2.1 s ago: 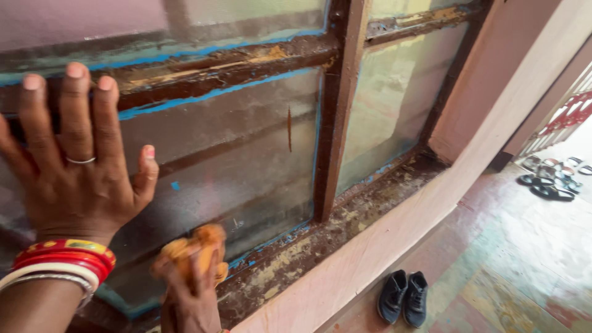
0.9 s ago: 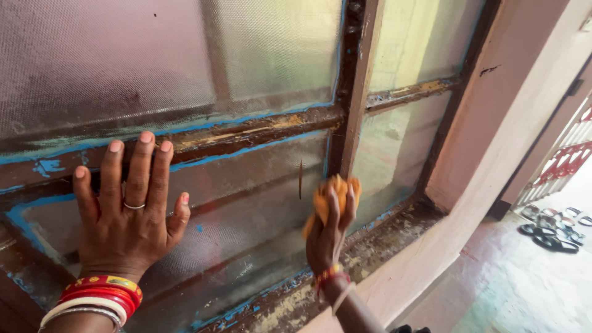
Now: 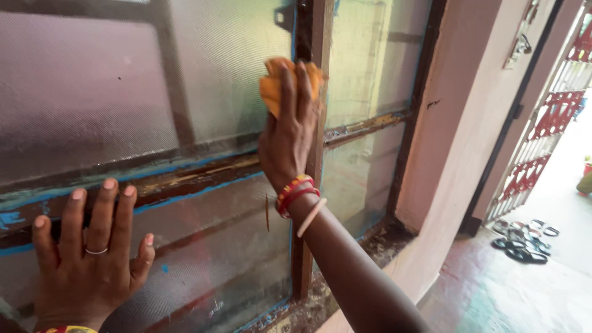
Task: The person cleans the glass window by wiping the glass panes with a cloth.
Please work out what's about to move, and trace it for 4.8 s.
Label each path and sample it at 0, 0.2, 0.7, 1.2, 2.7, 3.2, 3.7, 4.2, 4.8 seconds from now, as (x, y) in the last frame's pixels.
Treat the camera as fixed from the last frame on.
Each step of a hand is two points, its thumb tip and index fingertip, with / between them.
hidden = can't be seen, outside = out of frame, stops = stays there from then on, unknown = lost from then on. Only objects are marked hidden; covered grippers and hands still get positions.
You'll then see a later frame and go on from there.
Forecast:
orange cloth: (289, 88) (204, 69) (235, 42) (240, 11) outside outside outside outside outside
left hand: (142, 238)/(123, 193) (142, 235)/(122, 195) (145, 156)/(111, 100) (164, 111)/(126, 42) (29, 30)/outside (34, 33)/outside outside outside outside
right hand: (277, 113)/(283, 64) (198, 114)/(182, 47) (248, 86)/(217, 31) (234, 59)/outside outside outside unknown

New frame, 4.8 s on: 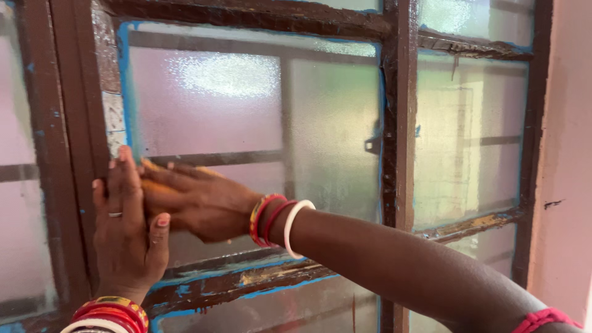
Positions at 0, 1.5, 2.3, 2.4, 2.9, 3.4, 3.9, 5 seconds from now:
orange cloth: (176, 190) (209, 184) (204, 106) (195, 90) (201, 71) (225, 98) (201, 83) (198, 114)
left hand: (171, 211)/(128, 155) (205, 182)/(161, 148) (236, 120)/(235, 76) (222, 96)/(212, 48) (207, 83)/(203, 31) (232, 103)/(217, 46) (213, 82)/(194, 22) (205, 112)/(205, 49)
right hand: (168, 229)/(138, 216) (257, 114)/(245, 73) (292, 112)/(283, 72) (294, 110)/(283, 70) (292, 111)/(280, 68) (293, 113)/(280, 70) (293, 116)/(280, 75) (296, 117)/(281, 75)

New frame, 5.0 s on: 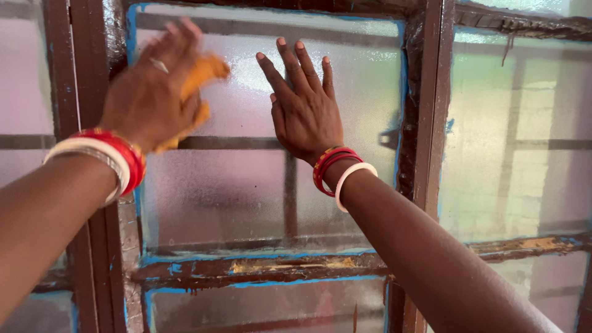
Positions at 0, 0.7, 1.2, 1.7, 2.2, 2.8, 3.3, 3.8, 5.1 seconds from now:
orange cloth: (185, 93) (217, 223) (204, 85) (241, 90) (239, 89) (221, 83) (197, 78) (229, 78) (196, 22)
left hand: (193, 91)/(189, 29) (234, 238)/(268, 207) (210, 80)/(191, 17) (236, 71)/(238, 60) (247, 79)/(217, 55) (205, 69)/(174, 50) (199, 73)/(171, 50) (175, 71)/(153, 31) (183, 124)/(144, 78)
right hand: (280, 98)/(262, 54) (281, 99)/(263, 54) (282, 97)/(266, 53) (254, 122)/(243, 71) (263, 114)/(253, 81) (267, 108)/(269, 95) (212, 74)/(209, 35) (191, 79)/(202, 40) (141, 23)/outside

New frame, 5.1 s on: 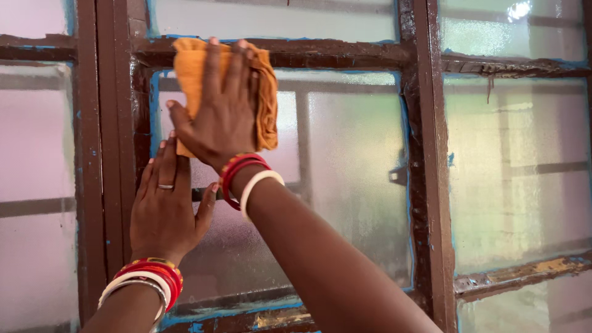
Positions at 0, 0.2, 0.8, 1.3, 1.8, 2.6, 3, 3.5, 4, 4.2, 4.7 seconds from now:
orange cloth: (225, 95) (190, 89) (354, 88) (309, 68) (186, 104) (373, 162) (276, 167) (244, 184) (338, 199) (322, 198) (229, 236)
left hand: (214, 183)/(179, 146) (208, 180)/(175, 150) (203, 182)/(182, 143) (209, 191)/(181, 142) (201, 195)/(155, 140) (206, 192)/(166, 143) (213, 195)/(174, 150) (205, 193)/(172, 149) (223, 195)/(184, 150) (224, 199)/(186, 150) (212, 198)/(176, 152)
right hand: (178, 100)/(224, 40) (151, 110)/(150, 36) (333, 101)/(333, 44) (290, 78)/(295, 19) (159, 132)/(144, 59) (355, 175)/(366, 121) (249, 182)/(261, 127) (226, 207)/(222, 146) (318, 212)/(327, 159) (300, 211)/(314, 158) (190, 274)/(200, 211)

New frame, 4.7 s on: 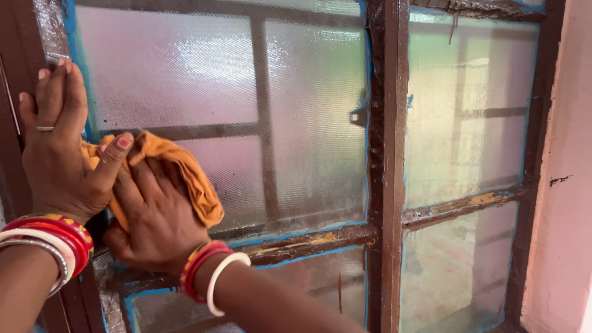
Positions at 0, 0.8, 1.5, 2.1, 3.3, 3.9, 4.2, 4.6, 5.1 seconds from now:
orange cloth: (162, 180) (312, 169) (187, 214) (281, 185) (216, 83) (69, 95) (125, 184) (153, 241) (236, 237)
left hand: (131, 133)/(69, 69) (139, 133)/(77, 75) (122, 141)/(128, 126) (113, 146)/(96, 111) (117, 138)/(70, 89) (90, 165)/outside (103, 231)/(40, 174) (97, 240)/(57, 183) (117, 230)/(85, 182)
right hand: (114, 225)/(118, 150) (299, 184)/(318, 128) (171, 260)/(163, 187) (274, 206)/(267, 156) (194, 82)/(186, 55) (92, 135)/(16, 67) (111, 235)/(47, 185) (165, 292)/(88, 263) (253, 271)/(181, 263)

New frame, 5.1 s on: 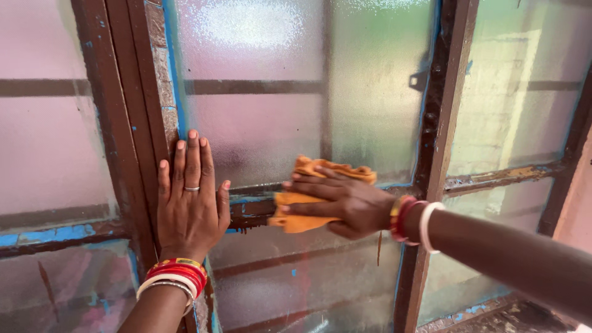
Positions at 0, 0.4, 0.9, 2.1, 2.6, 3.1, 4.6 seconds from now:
orange cloth: (319, 192) (268, 132) (368, 42) (275, 70) (406, 40) (367, 74) (334, 144)
left hand: (225, 180)/(202, 139) (218, 186)/(200, 144) (268, 161)/(243, 119) (269, 162)/(249, 123) stops
right hand: (329, 221)/(280, 210) (279, 155)/(235, 133) (351, 33)/(356, 17) (281, 82)/(258, 48) (410, 33)/(419, 10) (366, 82)/(384, 39) (325, 167)/(347, 124)

